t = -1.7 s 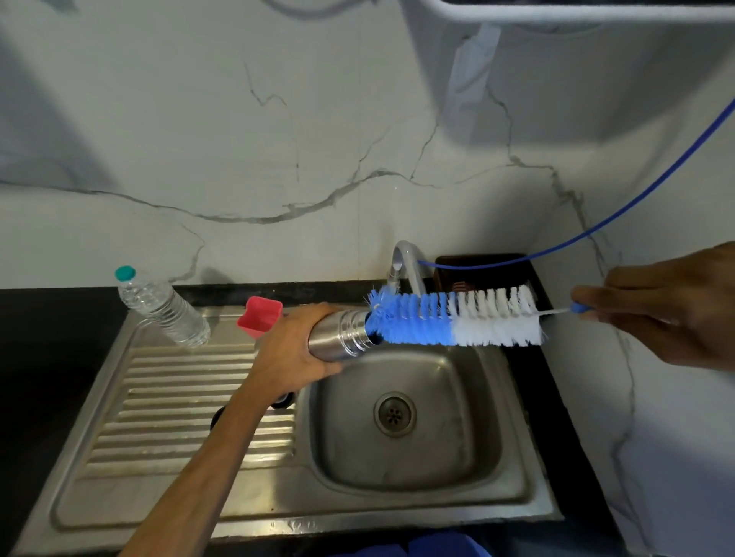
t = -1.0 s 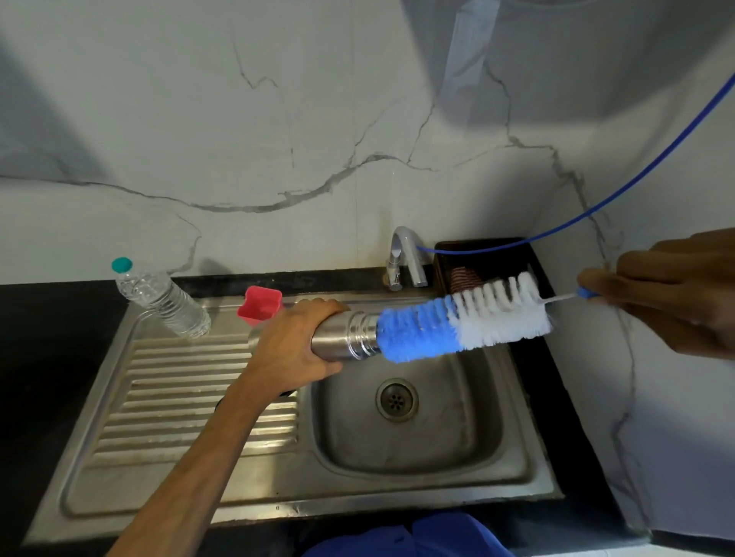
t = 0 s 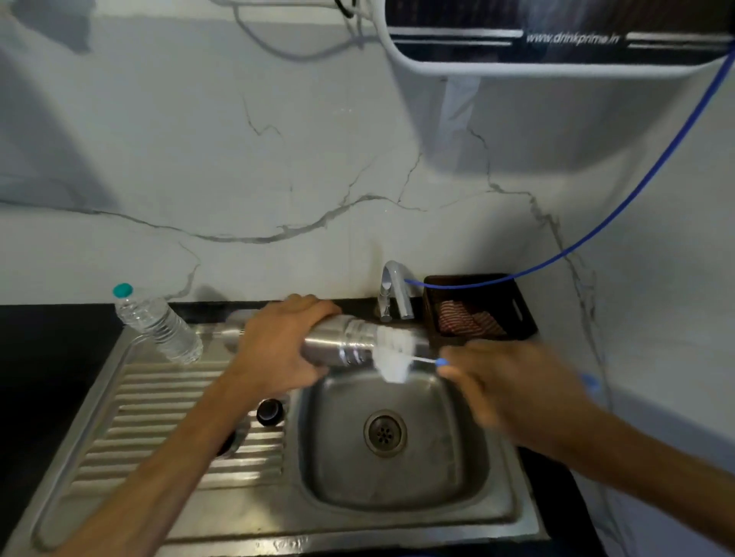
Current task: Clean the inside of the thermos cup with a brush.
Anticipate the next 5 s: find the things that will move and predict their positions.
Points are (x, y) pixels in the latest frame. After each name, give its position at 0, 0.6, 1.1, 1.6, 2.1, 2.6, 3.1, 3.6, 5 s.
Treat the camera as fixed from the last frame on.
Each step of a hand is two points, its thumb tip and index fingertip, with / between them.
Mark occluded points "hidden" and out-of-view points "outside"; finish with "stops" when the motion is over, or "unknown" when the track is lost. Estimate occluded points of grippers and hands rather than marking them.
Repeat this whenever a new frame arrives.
stainless steel thermos: (296, 338) (293, 353) (279, 407) (339, 385) (350, 406) (303, 383) (315, 380) (329, 397) (166, 470)
blue and white bottle brush: (400, 355) (392, 357) (421, 417) (411, 421) (418, 396) (427, 400) (432, 387) (463, 374) (291, 309)
left hand: (332, 372)/(340, 316) (329, 381)/(334, 330) (311, 436)/(318, 378) (357, 421)/(364, 370) (370, 447)/(374, 391) (330, 414)/(328, 358) (341, 409)/(333, 358) (355, 389)/(326, 363) (191, 451)/(161, 447)
right hand: (458, 374)/(453, 369) (447, 365)/(443, 358) (482, 428)/(480, 427) (443, 441)/(444, 431) (471, 391)/(453, 380) (475, 418)/(497, 442) (503, 404)/(502, 405) (516, 424)/(505, 424) (322, 300)/(317, 297)

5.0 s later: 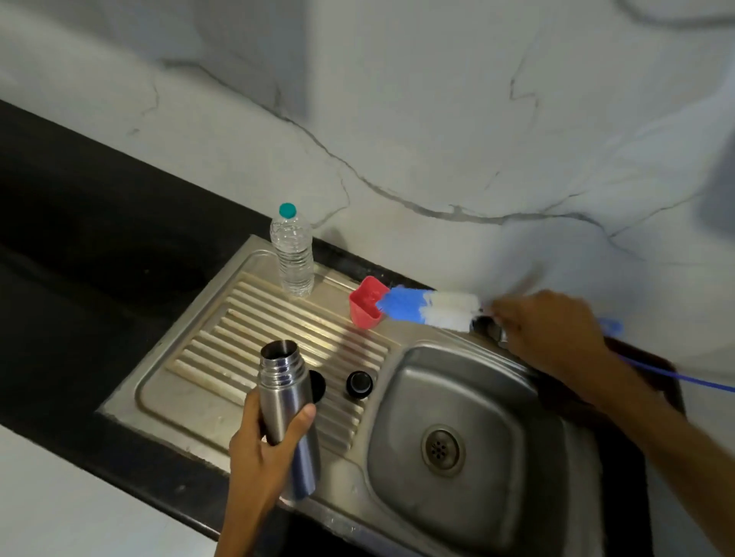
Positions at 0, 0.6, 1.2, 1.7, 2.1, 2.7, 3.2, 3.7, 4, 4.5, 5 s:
stainless steel thermos: (288, 419) (442, 414) (481, 451) (485, 451) (505, 472) (502, 448) (486, 429) (456, 404) (492, 454) (546, 451) (459, 386)
blue and white bottle brush: (455, 310) (630, 488) (607, 486) (606, 513) (621, 482) (602, 492) (633, 504) (616, 478) (603, 464) (602, 441) (553, 489)
left hand: (321, 416)/(283, 389) (477, 443)/(446, 385) (515, 463)/(492, 427) (513, 486)/(499, 442) (523, 501)/(515, 427) (542, 493)/(497, 426) (476, 443)/(521, 409) (477, 431)/(479, 383) (548, 468)/(508, 416) (557, 397)/(550, 395) (491, 350)/(453, 343)
right hand: (499, 319)/(489, 311) outside outside outside outside/(639, 553) outside outside outside/(650, 556) outside/(637, 539) (643, 550)/(630, 521) outside

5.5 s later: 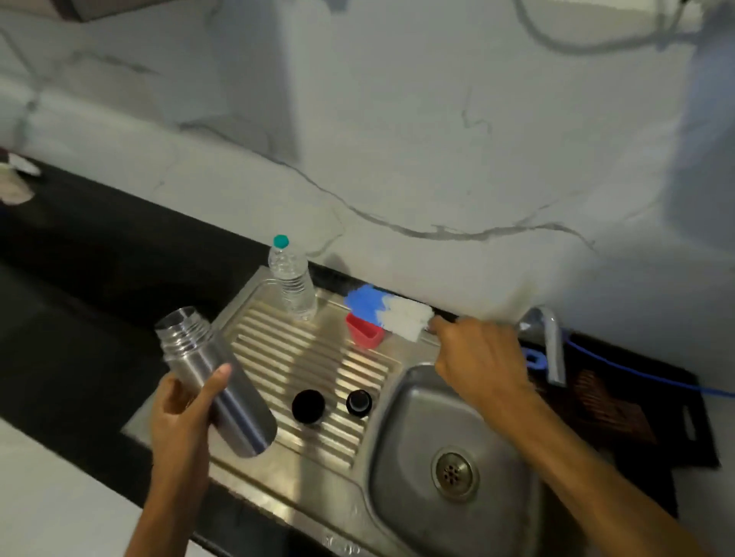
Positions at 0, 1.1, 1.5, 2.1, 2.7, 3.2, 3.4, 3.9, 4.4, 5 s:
stainless steel thermos: (218, 382) hidden hidden (483, 411) (543, 522) (529, 498) (459, 374) (498, 385) (448, 367) (523, 480)
blue and white bottle brush: (409, 318) hidden hidden (560, 510) (564, 447) (559, 428) (555, 491) (543, 480) (544, 490) (576, 479)

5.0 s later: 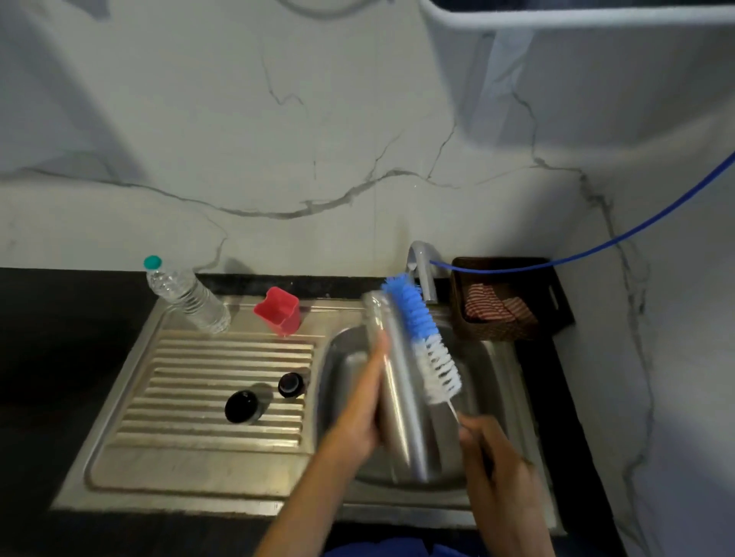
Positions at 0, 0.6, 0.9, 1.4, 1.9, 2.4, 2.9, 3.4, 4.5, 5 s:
stainless steel thermos: (399, 387) (397, 369) (347, 290) (331, 289) (329, 290) (325, 304) (342, 336) (339, 343) (354, 311) (364, 307)
blue and white bottle brush: (438, 370) (433, 370) (433, 376) (425, 369) (411, 385) (420, 389) (417, 388) (426, 385) (435, 378) (447, 369)
left hand: (398, 332)/(410, 348) (389, 317)/(388, 330) (347, 256)/(356, 277) (321, 243)/(343, 263) (343, 244)/(349, 269) (315, 266)/(332, 279) (332, 294)/(314, 296) (298, 289)/(338, 304) (317, 252)/(370, 265) (346, 254)/(351, 268)
right hand: (462, 440)/(457, 424) (451, 440)/(443, 432) (467, 458)/(455, 442) (458, 450)/(447, 444) (454, 461)/(443, 445) (464, 468)/(452, 447) (458, 464)/(446, 448) (466, 455)/(455, 446) (485, 444)/(455, 440) (479, 452)/(470, 427)

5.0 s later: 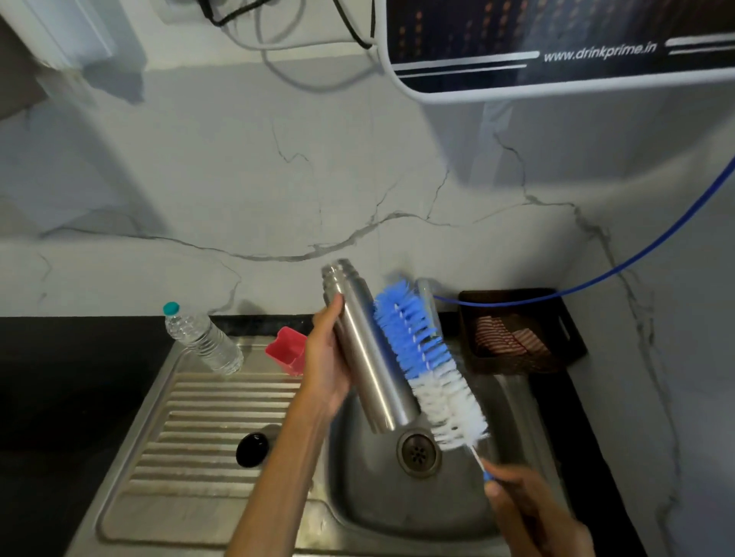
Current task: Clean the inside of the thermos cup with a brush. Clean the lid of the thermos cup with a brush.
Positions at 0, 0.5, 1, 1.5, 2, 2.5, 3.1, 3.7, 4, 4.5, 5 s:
stainless steel thermos: (369, 347) (363, 367) (366, 382) (335, 388) (186, 458) (88, 471) (66, 442) (121, 423) (141, 414) (169, 422) (179, 424)
blue and white bottle brush: (451, 408) (435, 429) (432, 426) (390, 406) (320, 357) (276, 331) (260, 323) (247, 329) (248, 328) (261, 327) (254, 313)
left hand: (349, 297)/(356, 308) (335, 320)/(378, 332) (341, 331)/(383, 345) (326, 354)/(327, 351) (209, 428)/(166, 421) (108, 447)/(69, 438) (91, 425)/(63, 410) (140, 413)/(115, 386) (163, 418)/(138, 391) (189, 426)/(164, 404) (208, 494)/(166, 464)
right hand: (489, 496)/(477, 468) (443, 539)/(452, 518) (473, 468)/(462, 467) (428, 472)/(419, 469) (364, 381)/(358, 371) (299, 317)/(299, 319) (280, 292)/(275, 295) (275, 278)/(262, 275) (285, 271)/(273, 268) (295, 285)/(291, 289) (296, 256)/(290, 267)

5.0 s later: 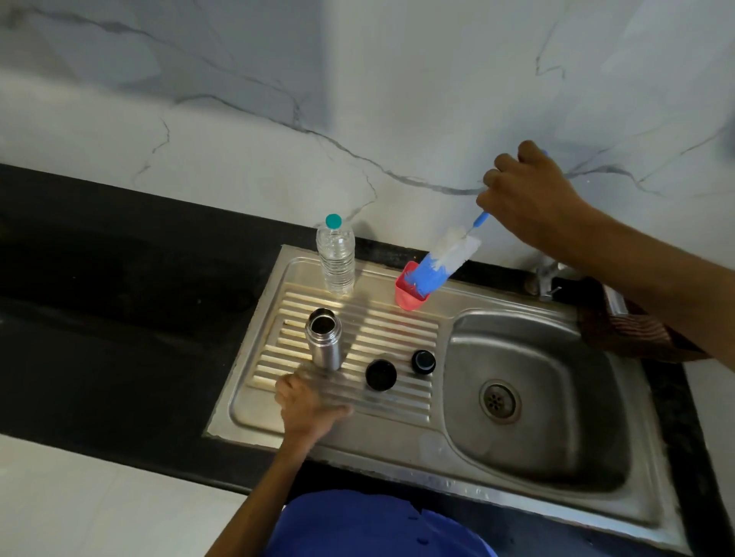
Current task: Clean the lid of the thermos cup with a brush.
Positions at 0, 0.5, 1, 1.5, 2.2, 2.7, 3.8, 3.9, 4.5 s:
blue and white bottle brush: (456, 250) (507, 255) (587, 322) (667, 410) (665, 442) (666, 438) (678, 426) (674, 427) (641, 423)
small black thermos stopper lid: (423, 362) (423, 362) (423, 362) (422, 363) (551, 368) (592, 372) (612, 399) (607, 399) (605, 379)
left hand: (357, 409)/(303, 371) (411, 415)/(397, 391) (397, 400)/(384, 356) (440, 386)/(417, 348) (571, 357)/(559, 369) (627, 386)/(605, 375) (651, 416)/(610, 414) (654, 421)/(601, 407) (627, 397)/(605, 373)
right hand: (534, 199)/(525, 211) (608, 221)/(600, 223) (703, 350)/(706, 339) outside (727, 554)/outside (710, 553)/(718, 518) (702, 522)/(728, 501) (700, 520)/(724, 499) (689, 511)/(673, 483)

